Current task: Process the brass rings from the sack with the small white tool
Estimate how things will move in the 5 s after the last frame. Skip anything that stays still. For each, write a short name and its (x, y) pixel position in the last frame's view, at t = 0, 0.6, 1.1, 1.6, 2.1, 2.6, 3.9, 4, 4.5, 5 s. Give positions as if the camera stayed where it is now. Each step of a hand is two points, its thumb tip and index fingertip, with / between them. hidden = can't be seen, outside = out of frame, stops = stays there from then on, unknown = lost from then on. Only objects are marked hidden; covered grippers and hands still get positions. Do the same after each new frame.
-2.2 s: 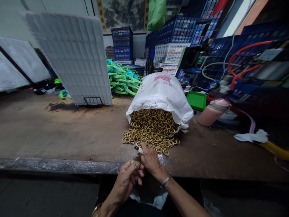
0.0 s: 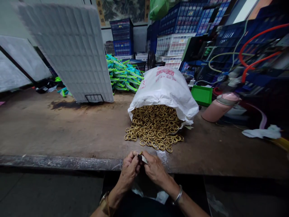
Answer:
small white blade tool: (143, 159) (143, 158) (142, 148) (142, 147) (149, 150) (148, 151) (144, 150) (145, 144) (139, 132) (147, 136)
brass ring: hidden hidden hidden hidden (140, 155) (140, 156) (140, 157) (139, 155) (131, 156) hidden
handful of brass rings: hidden hidden (132, 172) (129, 164) hidden hidden hidden hidden (127, 165) hidden
left hand: (140, 154)/(139, 159) (138, 155)/(138, 161) (135, 156)/(138, 162) (129, 151)/(130, 158) (139, 153)/(138, 157) (140, 153)/(139, 161) (137, 156)/(137, 163) (136, 155)/(136, 161) (130, 153)/(134, 152) (135, 146)/(135, 145)
right hand: (148, 164)/(142, 162) (147, 162)/(141, 160) (148, 151)/(144, 149) (149, 150)/(144, 147) (142, 153)/(144, 156) (141, 152)/(143, 156) (149, 155)/(144, 152) (150, 149)/(146, 147) (144, 134)/(143, 133) (145, 136)/(144, 139)

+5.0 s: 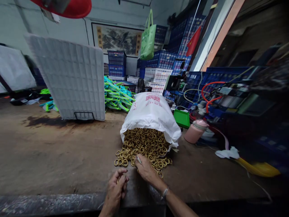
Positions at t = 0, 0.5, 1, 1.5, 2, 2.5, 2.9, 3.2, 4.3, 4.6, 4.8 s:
small white blade tool: (139, 160) (144, 168) (146, 169) (145, 172) (146, 174) (141, 181) (149, 171) (172, 160) (170, 164) (168, 158) (167, 161)
brass ring: (134, 163) (138, 181) (136, 180) (137, 178) (139, 177) (138, 180) (144, 189) (143, 192) hidden hidden hidden
handful of brass rings: hidden hidden hidden hidden hidden hidden hidden (137, 209) (139, 216) outside (139, 215)
left hand: (127, 173)/(126, 171) (136, 185)/(140, 181) (135, 182)/(139, 183) (138, 175)/(137, 185) (138, 177)/(138, 187) (139, 178)/(136, 183) (142, 185)/(140, 193) (143, 188)/(146, 199) (145, 199)/(143, 199) (146, 201)/(144, 200) (141, 194)/(143, 199)
right hand: (137, 160)/(136, 164) (140, 178)/(141, 180) (139, 171)/(140, 175) (137, 173)/(139, 181) (139, 172)/(139, 180) (146, 187)/(141, 186) (155, 178)/(150, 174) (171, 162)/(171, 160) (176, 168)/(168, 159) (174, 159)/(166, 151) (173, 164)/(165, 156)

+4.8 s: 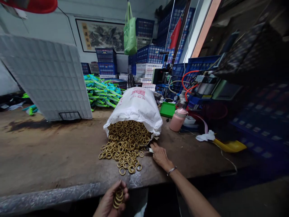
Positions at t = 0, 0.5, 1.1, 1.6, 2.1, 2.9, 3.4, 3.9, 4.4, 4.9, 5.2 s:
small white blade tool: (150, 149) (139, 159) (142, 167) (139, 170) (135, 174) (126, 184) (124, 184) (122, 179) (124, 172) (127, 169) (125, 171)
brass ring: hidden hidden hidden (130, 173) (125, 179) (120, 181) (117, 183) (111, 185) hidden hidden hidden
handful of brass rings: (118, 198) (119, 197) (119, 196) hidden hidden hidden hidden (104, 203) (102, 191) (107, 181) (107, 183)
left hand: (122, 180)/(123, 185) (121, 180)/(124, 184) (125, 181)/(125, 185) (128, 185)/(132, 177) (126, 179)/(126, 185) (120, 178)/(120, 185) (118, 182)/(117, 189) (110, 183)/(113, 189) (106, 174)/(107, 180) (114, 173)/(115, 179) (117, 176)/(117, 183)
right hand: (156, 151)/(149, 145) (143, 161)/(136, 152) (142, 168)/(141, 168) (131, 173)/(131, 172) (126, 174)/(127, 179) (128, 186)/(123, 187) (126, 185)/(123, 184) (128, 182)/(123, 175) (126, 173)/(123, 174) (119, 171)/(121, 176) (117, 172)/(122, 179)

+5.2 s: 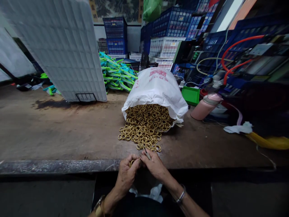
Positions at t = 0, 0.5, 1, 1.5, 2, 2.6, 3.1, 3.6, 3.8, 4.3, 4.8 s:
small white blade tool: (147, 154) (149, 154) (143, 162) (154, 155) (145, 163) (144, 166) (151, 155) (158, 147) (160, 147) (160, 149) (150, 156)
brass ring: (140, 158) (141, 158) (139, 161) (142, 163) (140, 161) (140, 162) (143, 172) (139, 167) hidden hidden hidden
brass ring: hidden hidden hidden hidden hidden hidden hidden hidden hidden (152, 151) (142, 156)
handful of brass rings: (131, 163) hidden hidden hidden hidden hidden hidden (134, 177) (134, 175) (139, 167) (133, 161)
left hand: (141, 159)/(141, 164) (139, 159)/(139, 165) (140, 159)/(138, 165) (141, 165)/(140, 169) (140, 162)/(140, 166) (140, 165)/(138, 170) (142, 174)/(141, 181) (140, 164)/(140, 166) (138, 162)/(141, 160) (143, 156)/(142, 154) (141, 156)/(140, 161)
right hand: (140, 154)/(144, 160) (143, 152)/(142, 159) (146, 165)/(141, 164) (157, 157)/(152, 155) (149, 168)/(143, 165) (148, 170)/(141, 167) (157, 162)/(151, 157) (156, 148)/(156, 145) (159, 147)/(157, 146) (152, 147)/(153, 152) (143, 153)/(141, 156)

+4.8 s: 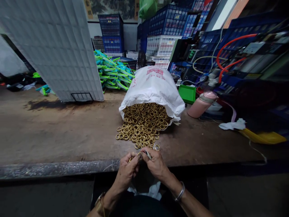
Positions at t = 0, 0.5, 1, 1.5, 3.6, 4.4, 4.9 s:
small white blade tool: (148, 155) (147, 155) (148, 154) (141, 160) (159, 147) (145, 158) (146, 153)
right hand: (141, 153)/(139, 155) (140, 152)/(140, 158) (140, 152)/(140, 159) (145, 163)/(139, 163) (158, 147)/(159, 148) (138, 155)/(140, 161) (140, 152)/(139, 158)

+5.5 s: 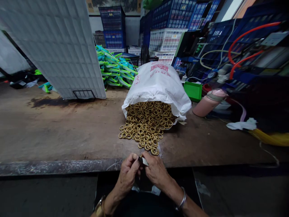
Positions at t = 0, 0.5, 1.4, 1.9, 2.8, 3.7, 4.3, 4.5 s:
small white blade tool: (144, 161) (161, 153) (163, 144) (155, 146) (150, 146) (146, 153) (150, 146) (148, 147)
brass ring: (139, 160) (144, 164) hidden hidden hidden hidden hidden hidden
brass ring: hidden hidden (155, 147) (147, 149) (143, 148) (141, 153) (140, 149) (139, 150)
left hand: (140, 159)/(139, 164) (143, 163)/(145, 170) (146, 153)/(146, 149) (145, 149)/(147, 146) (144, 149)/(144, 152) (143, 153)/(141, 157) (138, 149)/(138, 154) (137, 149)/(138, 154)
right hand: (147, 164)/(141, 163) (161, 153)/(158, 151) (156, 145)/(158, 149) (146, 150)/(151, 151) (144, 143)/(147, 150) (150, 157)/(144, 155) (143, 144)/(144, 152) (140, 149)/(140, 154)

